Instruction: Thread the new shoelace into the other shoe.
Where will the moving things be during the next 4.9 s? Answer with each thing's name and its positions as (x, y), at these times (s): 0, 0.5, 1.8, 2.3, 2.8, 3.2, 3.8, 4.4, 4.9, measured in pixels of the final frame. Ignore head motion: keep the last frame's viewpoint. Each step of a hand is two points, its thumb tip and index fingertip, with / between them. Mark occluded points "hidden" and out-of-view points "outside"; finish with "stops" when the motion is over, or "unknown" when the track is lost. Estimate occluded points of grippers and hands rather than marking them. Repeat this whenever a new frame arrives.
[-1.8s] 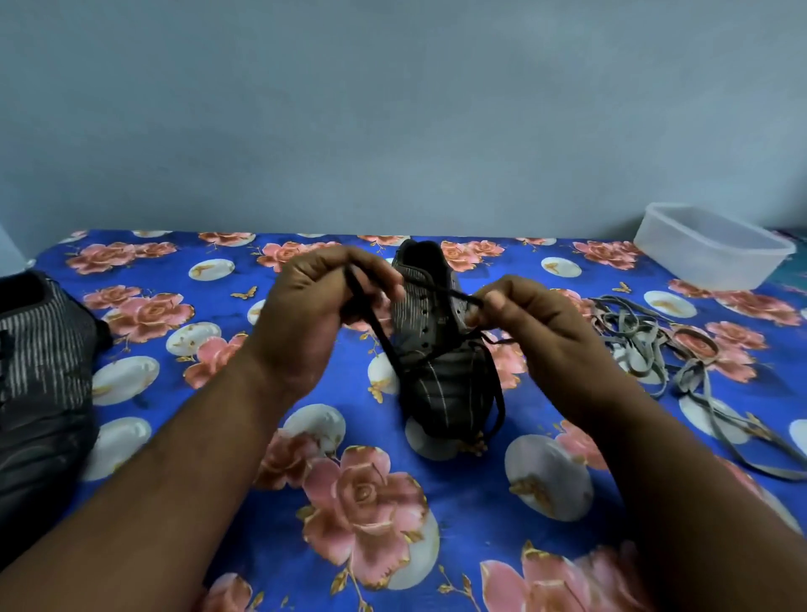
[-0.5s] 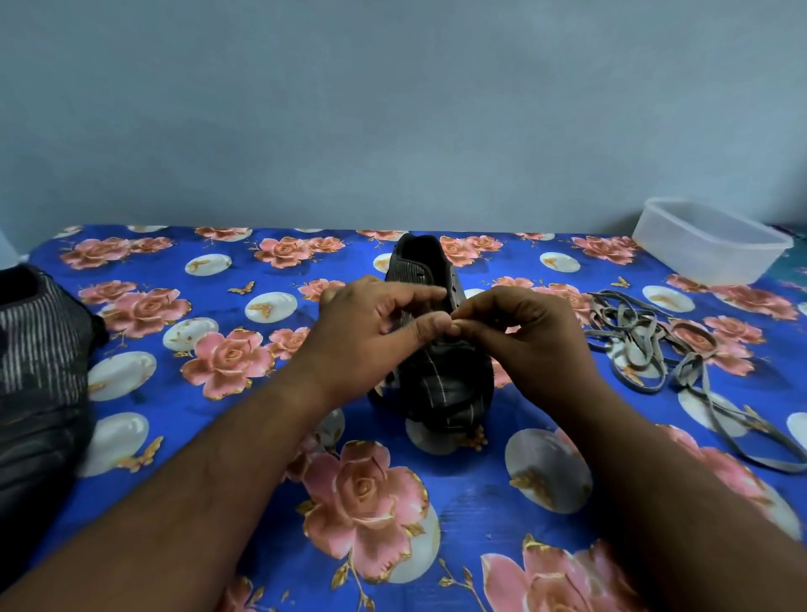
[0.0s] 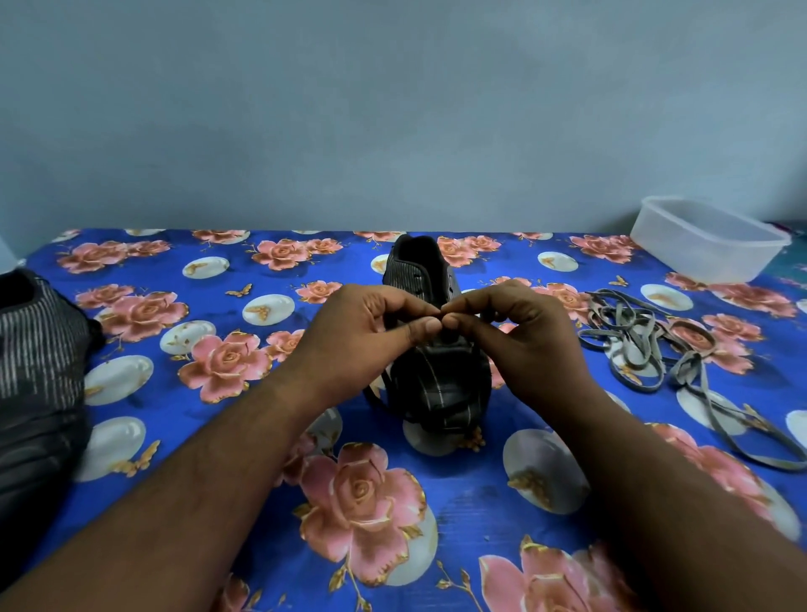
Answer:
black shoelace: (441, 318) (438, 332) (432, 340) (485, 310) (470, 311) (477, 324) (499, 313) (457, 324) (472, 326)
left hand: (434, 326)/(441, 315) (411, 331)/(398, 336) (432, 339)/(414, 343) (432, 340)/(414, 343) (437, 347)/(411, 344) (439, 349)/(411, 343) (440, 352)/(411, 345) (431, 348)/(406, 382) (446, 364)/(420, 359)
right hand: (447, 320)/(447, 309) (451, 317)/(445, 321) (430, 331)/(431, 336) (512, 280)/(509, 266) (485, 296)/(485, 301) (480, 313)/(487, 311) (518, 284)/(525, 291) (461, 322)/(452, 312) (474, 312)/(475, 314)

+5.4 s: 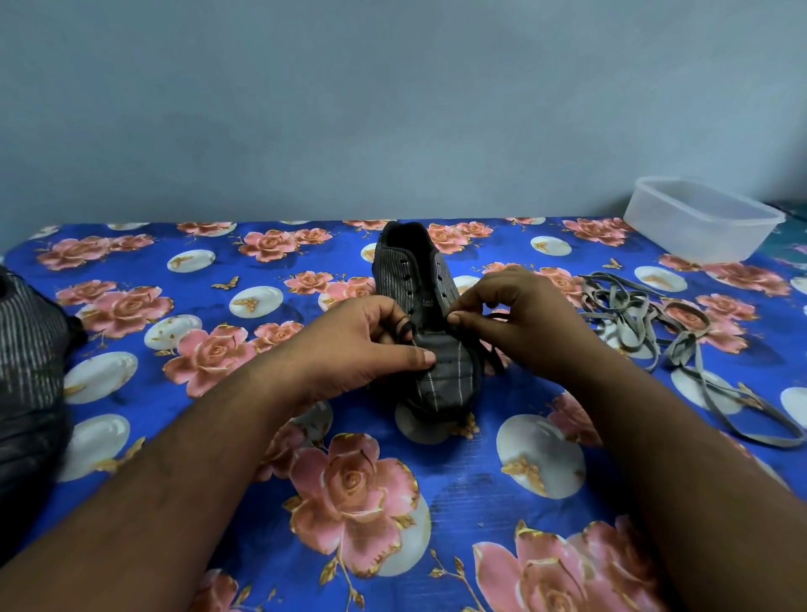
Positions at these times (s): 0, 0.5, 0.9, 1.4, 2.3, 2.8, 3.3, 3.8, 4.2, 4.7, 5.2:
black shoelace: (448, 322) (489, 293) (457, 324) (484, 286) (493, 329) (443, 314) (448, 298) (446, 281) (443, 294) (467, 302) (521, 188)
left hand: (431, 358)/(411, 341) (436, 331)/(408, 339) (441, 358)/(397, 343) (444, 361)/(390, 342) (435, 321)/(432, 327) (412, 325)/(421, 318) (405, 329)/(419, 319) (424, 312)/(433, 272) (416, 284)/(426, 300) (430, 292)/(435, 314) (452, 57)/(478, 95)
right hand: (452, 315)/(453, 317) (537, 265)/(538, 265) (470, 335)/(474, 331) (512, 254)/(515, 264) (470, 281)/(468, 276) (455, 305)/(444, 296) (465, 277)/(464, 281) (470, 259)/(468, 261) (457, 289)/(498, 323) (497, 293)/(494, 312) outside

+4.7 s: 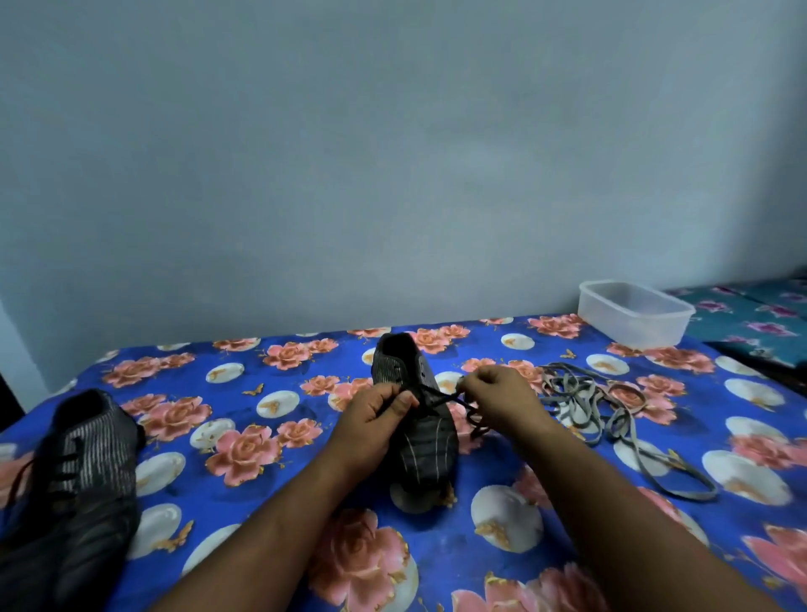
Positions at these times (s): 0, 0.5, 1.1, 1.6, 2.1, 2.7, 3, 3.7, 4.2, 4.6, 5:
black shoelace: (440, 396) (439, 335) (430, 200) (405, 123) (406, 120) (471, 554) (453, 510) (417, 450) (410, 443) (414, 437) (408, 429)
left hand: (411, 390)/(416, 407) (397, 278)/(412, 292) (365, 11)/(390, 35) outside unknown
right hand: (463, 387)/(463, 402) (441, 227)/(427, 247) outside outside unknown

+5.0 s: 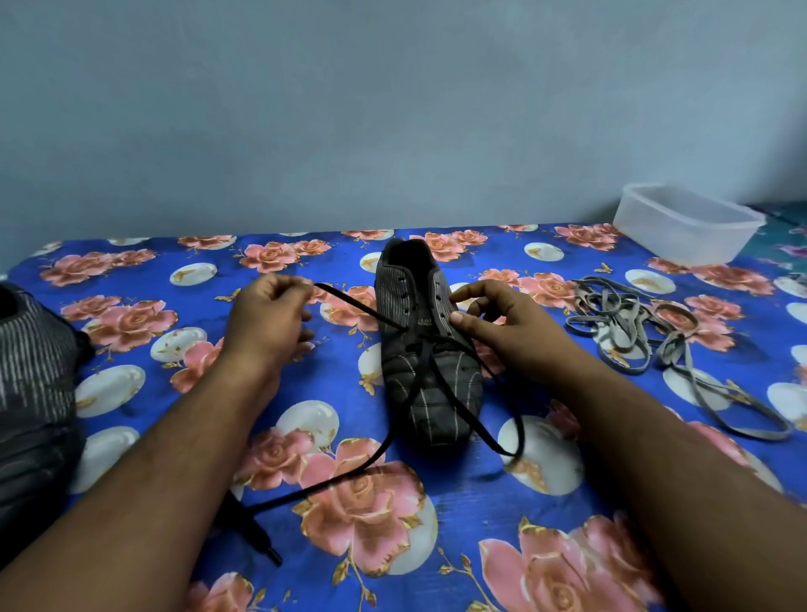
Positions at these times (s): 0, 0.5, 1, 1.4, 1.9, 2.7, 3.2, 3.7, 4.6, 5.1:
left hand: (305, 281)/(312, 285) (391, 330)/(385, 334) (380, 311)/(377, 306) (303, 300)/(291, 308) (396, 324)/(385, 331) (366, 319)/(361, 322) (369, 309)/(361, 318) (399, 327)/(392, 337) (401, 322)/(388, 344) (371, 322)/(375, 327)
right hand: (451, 315)/(452, 300) (450, 314)/(451, 300) (450, 315)/(451, 299) (450, 315)/(451, 299) (449, 316)/(450, 299) (442, 321)/(424, 318) (422, 339)/(425, 340) (416, 332)/(418, 333) (413, 330)/(415, 333) (423, 329)/(420, 332)

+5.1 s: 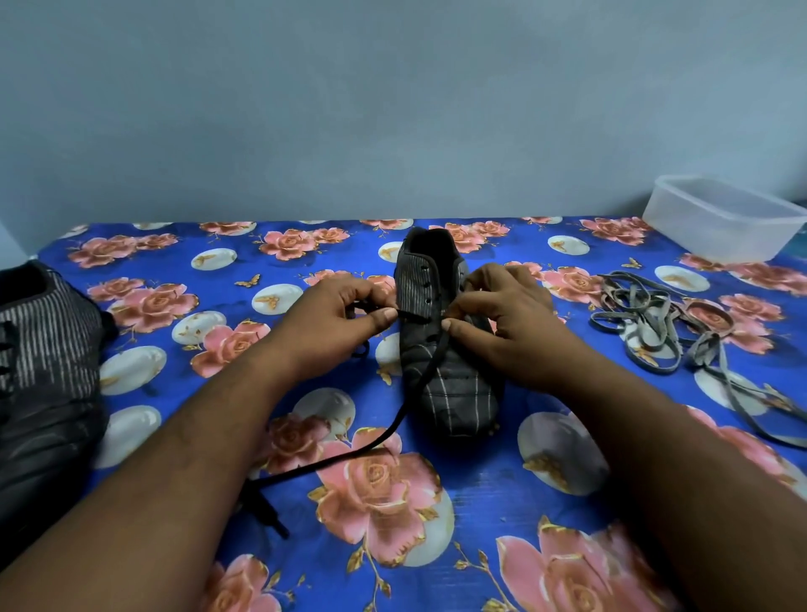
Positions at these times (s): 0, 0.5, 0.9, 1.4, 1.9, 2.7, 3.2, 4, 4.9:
black shoelace: (438, 350) (435, 352) (440, 351) (443, 347) (436, 352) (436, 355) (436, 355) (440, 353) (426, 363)
left hand: (390, 311)/(394, 316) (415, 317)/(406, 321) (416, 315)/(403, 315) (407, 292)/(394, 345) (405, 308)/(387, 332) (402, 301)/(396, 348) (408, 310)/(394, 324) (408, 316)/(392, 326) (382, 302)/(388, 300)
right hand: (444, 319)/(440, 323) (429, 320)/(437, 323) (445, 320)/(440, 325) (448, 319)/(453, 322) (435, 321)/(441, 327) (433, 325)/(437, 321) (435, 324)/(438, 321) (438, 322)/(441, 321) (444, 347)/(428, 333)

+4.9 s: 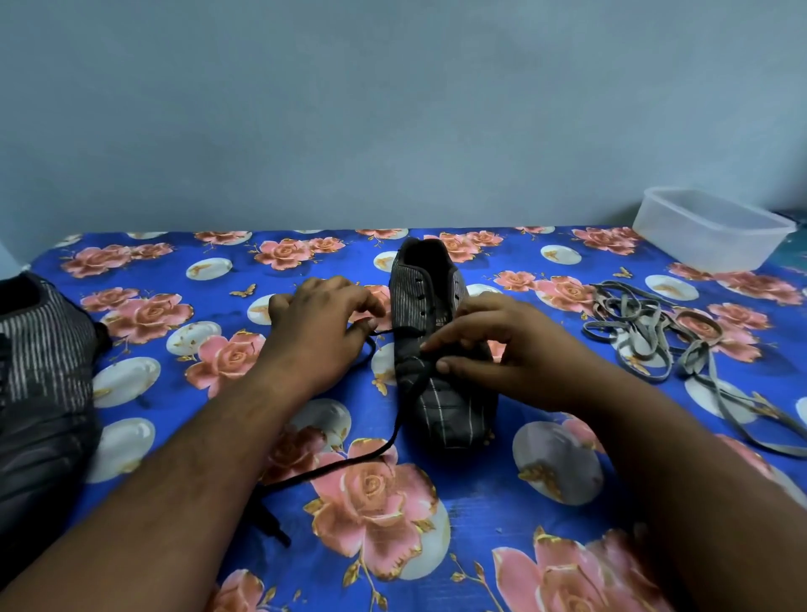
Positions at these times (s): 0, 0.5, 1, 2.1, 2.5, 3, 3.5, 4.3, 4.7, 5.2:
black shoelace: (421, 374) (440, 351) (502, 303) (471, 328) (478, 283) (472, 324) (454, 292) (465, 319) stops
left hand: (378, 312)/(383, 311) (444, 352)/(450, 345) (445, 341)/(443, 341) (455, 331)/(461, 316) (411, 299)/(403, 313) (460, 320)/(462, 325) (375, 277)/(366, 266) (462, 316)/(467, 302) (467, 317)/(470, 307) (460, 313)/(456, 315)
right hand: (439, 358)/(424, 344) (431, 360)/(466, 356) (578, 246)/(589, 241) (481, 323)/(482, 340) (545, 254)/(542, 282) (473, 309)/(476, 334) (518, 266)/(519, 297) (470, 323)/(471, 332) (468, 325)/(467, 331) (470, 314)/(468, 322)

